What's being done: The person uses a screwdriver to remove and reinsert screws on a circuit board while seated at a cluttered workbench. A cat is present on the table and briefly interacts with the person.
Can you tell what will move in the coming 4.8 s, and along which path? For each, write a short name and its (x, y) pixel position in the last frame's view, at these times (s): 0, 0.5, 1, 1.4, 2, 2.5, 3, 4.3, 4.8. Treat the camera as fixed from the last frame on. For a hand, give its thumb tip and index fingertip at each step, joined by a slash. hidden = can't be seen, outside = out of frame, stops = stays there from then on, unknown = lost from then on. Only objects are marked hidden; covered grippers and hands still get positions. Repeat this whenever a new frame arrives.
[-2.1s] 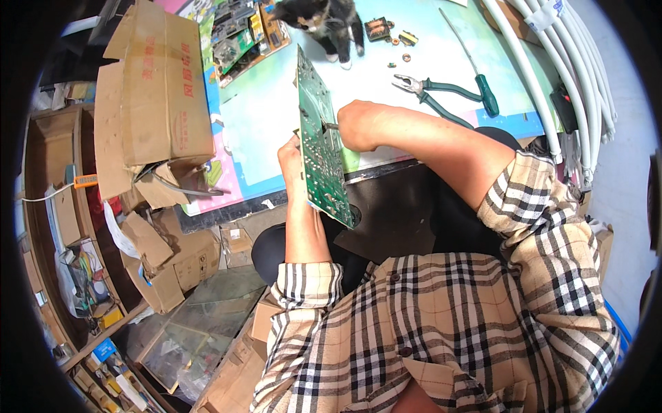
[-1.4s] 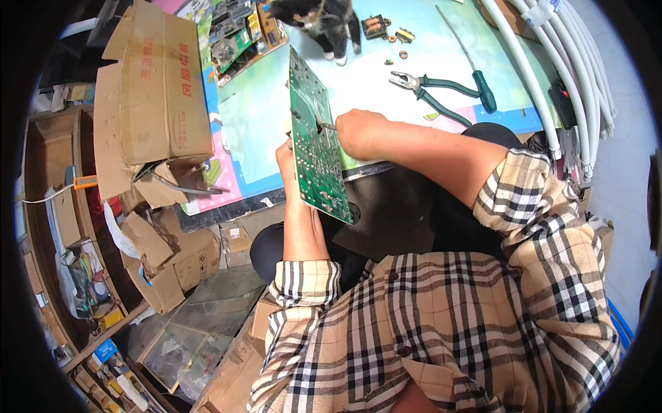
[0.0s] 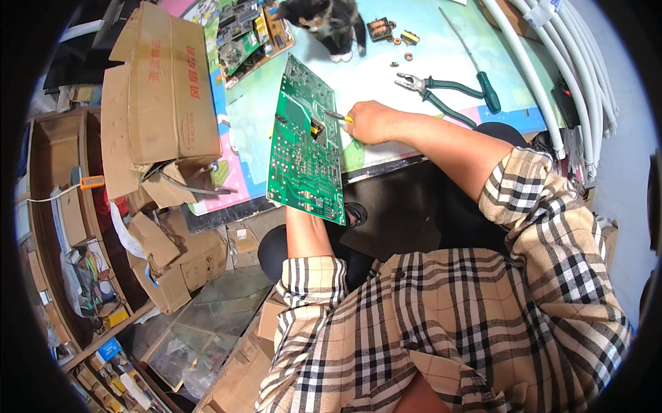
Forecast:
green and yellow circuit board: (306, 142) (307, 144) (312, 142) (311, 143) (319, 143) (302, 144) (299, 145) (314, 146) (320, 142)
small yellow-handled cutters: (344, 118) (338, 129) (334, 126) (330, 125) (335, 131) (335, 129) (338, 125) (338, 129) (342, 131)
left hand: (302, 139)/(310, 141) (303, 136)/(311, 138) (304, 131)/(313, 133) (303, 130)/(312, 131) (308, 137)/(315, 137) (305, 141)/(312, 140) (305, 138)/(313, 138) (305, 132)/(312, 132) (313, 132)/(317, 130)
right hand: (344, 131)/(358, 135) (346, 140)/(357, 136) (353, 138)/(353, 137) (346, 137)/(345, 136) (340, 140)/(351, 140) (332, 141)/(349, 146) (340, 135)/(356, 133) (347, 142)/(360, 136) (356, 145)/(368, 145)

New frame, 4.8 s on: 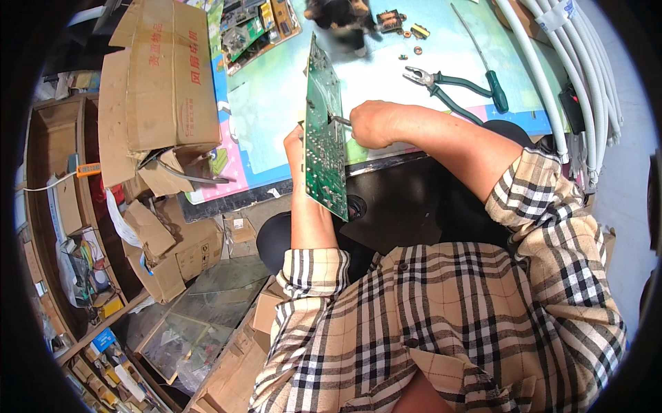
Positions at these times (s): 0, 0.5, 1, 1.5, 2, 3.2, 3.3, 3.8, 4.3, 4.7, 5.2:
green and yellow circuit board: (324, 132) (332, 128) (328, 130) (326, 134) (326, 135) (314, 131) (306, 133) (297, 137) (299, 135) (302, 134) (297, 118)
small yellow-handled cutters: (346, 122) (354, 119) (346, 122) (341, 122) (338, 122) (340, 122) (339, 122) (352, 113) (352, 101) stops
left hand: (317, 121)/(322, 120) (319, 117)/(327, 117) (314, 114)/(326, 118) (314, 116)/(324, 120) (317, 126)/(322, 123) (304, 125)/(315, 123) (302, 126)/(313, 124) (300, 128)/(311, 124) (299, 127)/(309, 120) (298, 124)/(309, 115) (302, 117)/(314, 108)
right hand: (360, 137)/(372, 137) (375, 134)/(384, 141) (370, 134)/(378, 144) (370, 137)/(373, 139) (361, 137)/(360, 139) (350, 134)/(353, 132) (345, 136)/(354, 136) (358, 127)/(367, 117) (354, 111)/(362, 99) (329, 128)/(323, 146) (323, 99)/(314, 107)

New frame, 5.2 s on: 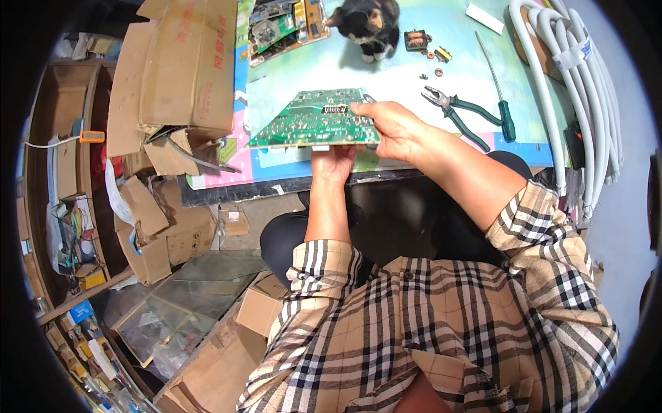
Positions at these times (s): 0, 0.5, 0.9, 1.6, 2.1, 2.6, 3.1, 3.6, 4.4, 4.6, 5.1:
green and yellow circuit board: (319, 119) (325, 32) (335, 35) (329, 59) (334, 88) (338, 114) (334, 136) (327, 138) stops
long green-handled screwdriver: (500, 95) (500, 95) (500, 95) (500, 95) (500, 95) (491, 86) (492, 82) (393, 178) (375, 169) stops
left hand: (322, 119)/(335, 113) (317, 78)/(342, 84) (339, 76)/(347, 83) (319, 105)/(329, 110) (301, 118)/(308, 130) (304, 126)/(302, 137) (308, 133)/(306, 141) (303, 137)/(295, 141) stops
right hand: (349, 105)/(338, 111) (355, 42)/(344, 54) (363, 48)/(358, 58) (355, 78)/(355, 117) (453, 81)/(461, 87) (488, 103)/(496, 96) (493, 92)/(500, 96) (418, 194)/(412, 180) (391, 184)/(383, 169) (392, 186)/(384, 172) (388, 180)/(383, 168)

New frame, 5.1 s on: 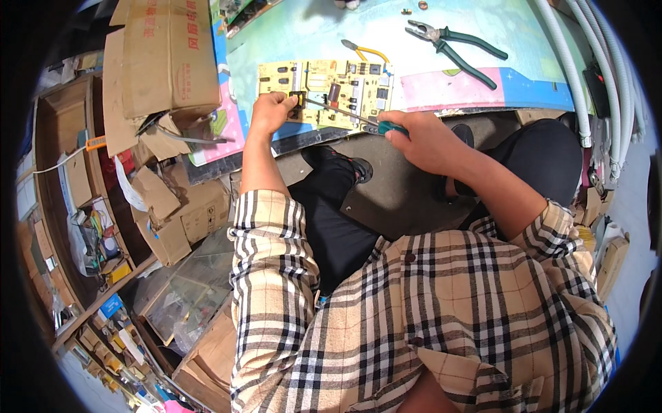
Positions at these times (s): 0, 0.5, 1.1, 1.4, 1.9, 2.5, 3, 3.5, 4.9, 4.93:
green and yellow circuit board: (325, 94) (325, 93) (323, 96) (324, 95) (324, 92) (322, 90) (319, 92) (314, 94) (320, 113) (322, 113)
long green-handled screwdriver: (367, 121) (365, 124) (366, 107) (370, 121) (370, 130) (339, 157) (308, 177) (351, 199) (399, 126) (400, 125)
left hand: (295, 99)/(293, 106) (294, 98)/(294, 105) (293, 99)/(290, 108) (294, 99)/(290, 110) (304, 100)/(296, 103) (335, 104)/(312, 99) (313, 82)/(305, 99) (312, 92)/(302, 103) (313, 114)/(299, 111) (313, 114)/(299, 112)
right hand: (390, 135)/(384, 122) (393, 140)/(387, 123) (390, 116)/(381, 104) (389, 131)/(394, 140) (387, 142)/(391, 153) (393, 149)/(388, 151) (384, 149)/(388, 151) (435, 175)/(431, 163) (412, 140)/(415, 136) (413, 139)/(416, 136)

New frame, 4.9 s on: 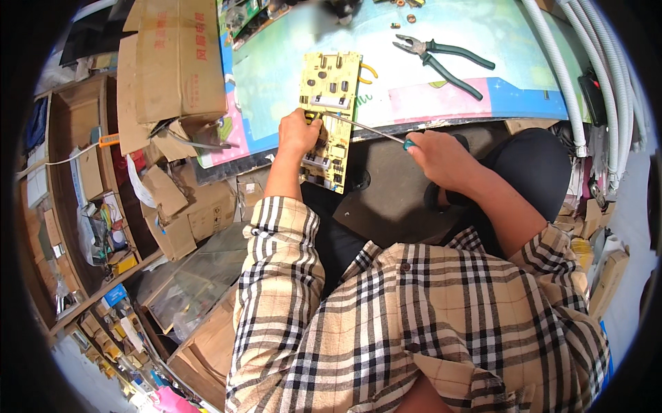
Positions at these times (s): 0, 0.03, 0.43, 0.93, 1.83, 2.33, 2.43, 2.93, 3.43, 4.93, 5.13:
green and yellow circuit board: (327, 120) (328, 120) (330, 115) (328, 116) (338, 116) (339, 112) (340, 113) (343, 114) (337, 111) (330, 122) (330, 122)
long green-handled screwdriver: (391, 136) (392, 136) (388, 127) (386, 135) (378, 138) (380, 137) (381, 138) (383, 132) (349, 124) (361, 133) (360, 133)
left hand: (320, 120)/(306, 117) (320, 120)/(306, 118) (334, 125)/(302, 109) (322, 125)/(307, 127) (329, 127)/(314, 128) (286, 107)/(284, 117) (288, 109)/(284, 117) (293, 114)/(282, 116) (286, 115)/(283, 116) (321, 126)/(303, 129) (323, 136)/(301, 137)
right hand: (413, 150)/(417, 146) (414, 149)/(418, 146) (411, 139)/(415, 131) (401, 147)/(417, 142) (389, 151)/(403, 147) (391, 149)/(406, 143) (391, 150)/(406, 143) (395, 142)/(416, 138) (362, 136)/(383, 132) (380, 147)/(393, 140) (380, 148)/(393, 140)

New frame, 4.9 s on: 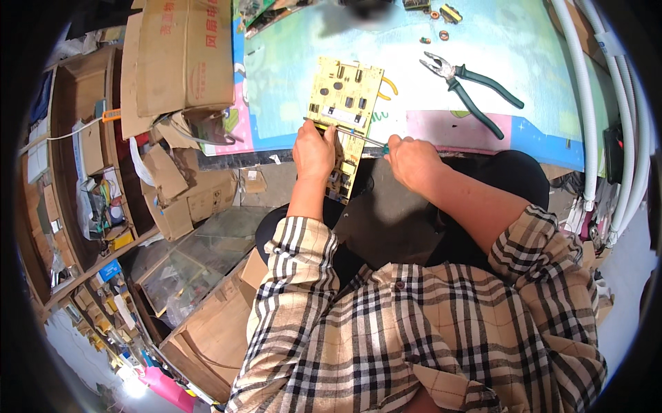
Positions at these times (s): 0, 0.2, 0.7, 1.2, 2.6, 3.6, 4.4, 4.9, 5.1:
green and yellow circuit board: (340, 125) (340, 124) (341, 124) (335, 125) (301, 122) (318, 131) (327, 110) (350, 116) (349, 117)
long green-handled screwdriver: (370, 140) (369, 140) (370, 134) (380, 137) (378, 146) (395, 91) (406, 66) (424, 103) (416, 105)
left hand: (331, 128)/(312, 129) (332, 137)/(309, 135) (334, 135)/(314, 137) (326, 129)/(311, 130) (292, 135)/(292, 138) (292, 132)/(307, 141) (317, 121)/(303, 124) (341, 125)/(327, 119) (339, 123)/(326, 116)
right hand: (387, 157)/(402, 151) (387, 157)/(402, 150) (384, 150)/(398, 139) (405, 148)/(409, 144) (409, 165)/(423, 149) (417, 107)/(432, 103) (435, 90)/(444, 81) (459, 121)/(467, 108) (449, 116)/(459, 104)

